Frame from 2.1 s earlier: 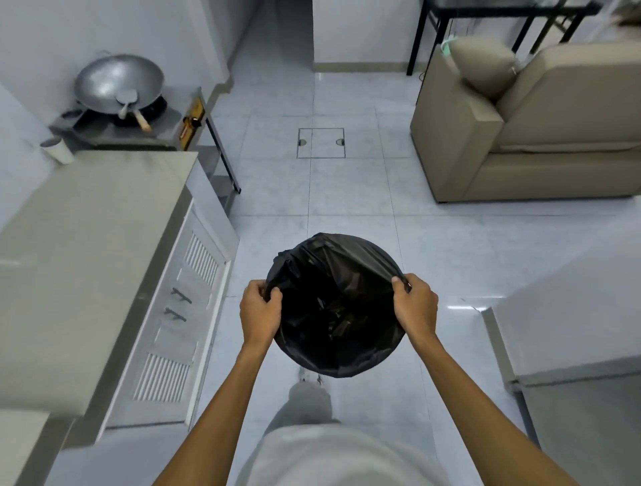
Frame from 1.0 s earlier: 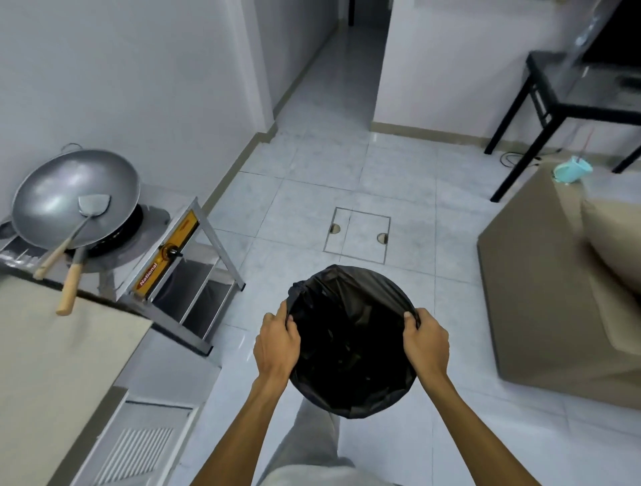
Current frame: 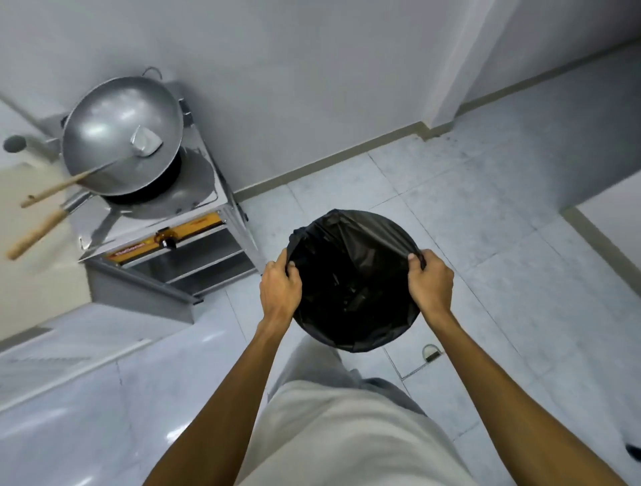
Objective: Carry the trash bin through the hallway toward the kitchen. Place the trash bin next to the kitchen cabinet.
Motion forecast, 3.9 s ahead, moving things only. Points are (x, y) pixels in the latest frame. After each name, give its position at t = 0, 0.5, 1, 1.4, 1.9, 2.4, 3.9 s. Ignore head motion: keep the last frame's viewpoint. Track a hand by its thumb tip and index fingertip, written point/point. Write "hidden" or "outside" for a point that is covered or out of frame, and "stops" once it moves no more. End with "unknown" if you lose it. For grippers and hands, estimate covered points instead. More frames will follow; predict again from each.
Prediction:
white trash bin with black liner: (354, 281) (333, 216) (318, 217) (314, 239) (308, 247) (307, 247) (283, 210)
left hand: (288, 263)/(290, 245) (278, 214)/(274, 206) (281, 227)/(273, 223) (285, 251)/(279, 246) (283, 258)/(277, 255) (286, 256)/(280, 256) (265, 216)/(260, 215)
right hand: (415, 253)/(412, 260) (372, 183)/(372, 189) (343, 191)/(345, 196) (333, 216)/(337, 221) (325, 227)/(328, 230) (324, 231)/(325, 231) (297, 199)/(299, 200)

